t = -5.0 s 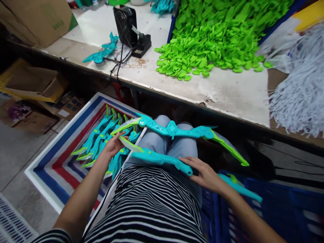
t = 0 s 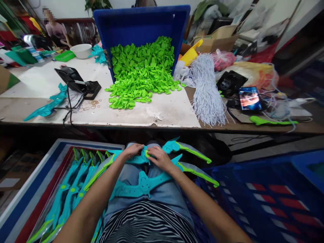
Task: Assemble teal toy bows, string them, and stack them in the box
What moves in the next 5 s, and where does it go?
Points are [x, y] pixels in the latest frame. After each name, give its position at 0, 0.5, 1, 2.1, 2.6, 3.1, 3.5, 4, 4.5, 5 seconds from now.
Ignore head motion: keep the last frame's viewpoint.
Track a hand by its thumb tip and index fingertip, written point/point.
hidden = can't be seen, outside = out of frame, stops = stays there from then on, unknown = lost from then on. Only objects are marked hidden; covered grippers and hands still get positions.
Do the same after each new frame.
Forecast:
teal toy bow with green tips: [144, 185] [144, 185] [144, 185] [142, 167] [142, 180] [143, 181] [140, 179] [137, 183] [139, 183] [141, 184]
small green plastic cap: hidden hidden hidden hidden [148, 119] [148, 117] [146, 135] [147, 180] stops
left hand: [145, 145]/[146, 150] [151, 146]/[147, 151] [152, 149]/[150, 150] [146, 157]/[148, 155] [147, 171]/[143, 162] [149, 178]/[146, 175] [148, 172]/[147, 175] [147, 169]/[146, 175] [151, 174]/[145, 177] [152, 176]/[147, 177]
right hand: [147, 155]/[145, 153] [148, 154]/[144, 153] [149, 154]/[147, 145] [131, 104]/[133, 102] [147, 117]/[144, 116] [145, 117]/[147, 116] [144, 139]/[144, 134] [146, 185]/[144, 180] [146, 183]/[146, 165] [146, 184]/[144, 166]

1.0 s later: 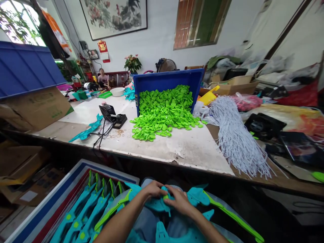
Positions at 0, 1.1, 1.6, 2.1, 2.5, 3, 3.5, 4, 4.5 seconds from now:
teal toy bow with green tips: [161, 234] [166, 222] [162, 240] [163, 242] [161, 239] outside outside outside outside
small green plastic cap: hidden hidden [166, 155] [166, 153] [165, 175] [162, 242] [164, 242] outside outside
left hand: [170, 194]/[167, 194] [163, 204]/[165, 201] [163, 226]/[158, 209] [165, 240]/[161, 233] [165, 229]/[163, 234] [164, 223]/[161, 232] [169, 234]/[160, 236] [169, 236]/[162, 236] outside/[164, 232]
right hand: [166, 199]/[164, 186] [151, 138]/[152, 136] [165, 153]/[163, 152] [163, 153]/[166, 152] [162, 179]/[162, 172] outside/[159, 240] outside/[162, 216] outside/[159, 217] [166, 215]/[164, 199]

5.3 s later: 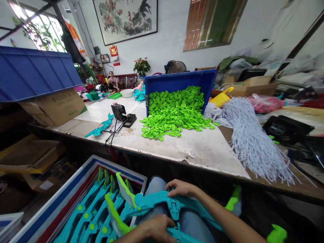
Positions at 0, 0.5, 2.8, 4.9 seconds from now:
teal toy bow with green tips: [175, 235] [176, 237] outside outside
small green plastic cap: hidden hidden [177, 151] outside
left hand: outside/[174, 239] outside/[173, 238] [179, 238]/[172, 234] outside
right hand: [169, 197]/[165, 195] [169, 195]/[168, 194] [174, 150]/[173, 150] [177, 224]/[177, 220]

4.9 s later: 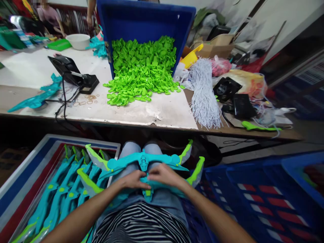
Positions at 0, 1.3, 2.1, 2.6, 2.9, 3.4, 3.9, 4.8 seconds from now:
teal toy bow with green tips: [144, 159] [144, 159] [141, 158] [142, 158] [142, 157] [142, 157] [145, 159] [132, 158]
small green plastic cap: [148, 192] [147, 184] [147, 184] [147, 184] [147, 184] [147, 184] [150, 192] hidden
small green plastic cap: hidden [141, 151] [143, 159] [143, 159] [141, 157] [141, 157] [145, 162] hidden
left hand: [150, 187]/[145, 183] [143, 147]/[141, 145] [138, 148]/[140, 148] [144, 157]/[144, 161] [145, 155]/[143, 160] [144, 153]/[143, 161] [145, 194]/[142, 183] [144, 161]/[140, 149]
right hand: [147, 170]/[147, 167] [141, 153]/[144, 148] [143, 163]/[140, 157] [142, 162]/[142, 155] [141, 162]/[141, 149] [139, 163]/[140, 147] [144, 163]/[143, 151] [166, 185]/[165, 176]

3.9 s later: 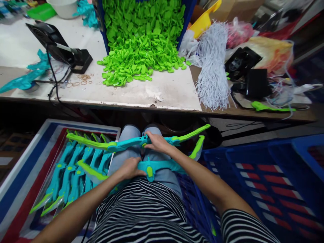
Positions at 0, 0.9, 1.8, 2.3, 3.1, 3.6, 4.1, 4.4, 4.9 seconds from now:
teal toy bow with green tips: [144, 142] [131, 141] [134, 139] [133, 139] [131, 141] stops
teal toy bow with green tips: [150, 169] [143, 165] [141, 165] [141, 165] [141, 165] [141, 161] [141, 167] [141, 167] [139, 167]
small green plastic cap: hidden [141, 162] [139, 162] [139, 162] hidden hidden [147, 167] [145, 166] [139, 165]
white strings: hidden hidden hidden hidden [207, 134] [211, 136] [215, 146] [218, 144] [218, 147]
left hand: [145, 173]/[142, 164] [144, 144]/[140, 133] [140, 142]/[140, 134] [138, 141]/[138, 134] [193, 139]/[189, 138] [205, 151]/[199, 150] [210, 172]/[210, 161] [211, 173]/[209, 162] [203, 179]/[203, 178]
right hand: [144, 146]/[143, 135] [165, 165]/[164, 158] [226, 91]/[226, 91] unknown

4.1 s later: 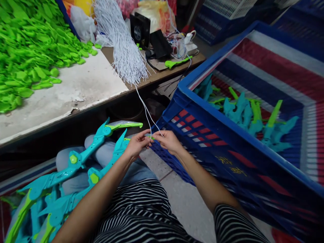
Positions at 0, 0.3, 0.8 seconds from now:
left hand: [154, 140]/[153, 130] [155, 140]/[153, 131] [159, 146]/[159, 146]
right hand: [150, 135]/[152, 138] [152, 134]/[154, 136] [165, 136]/[164, 139]

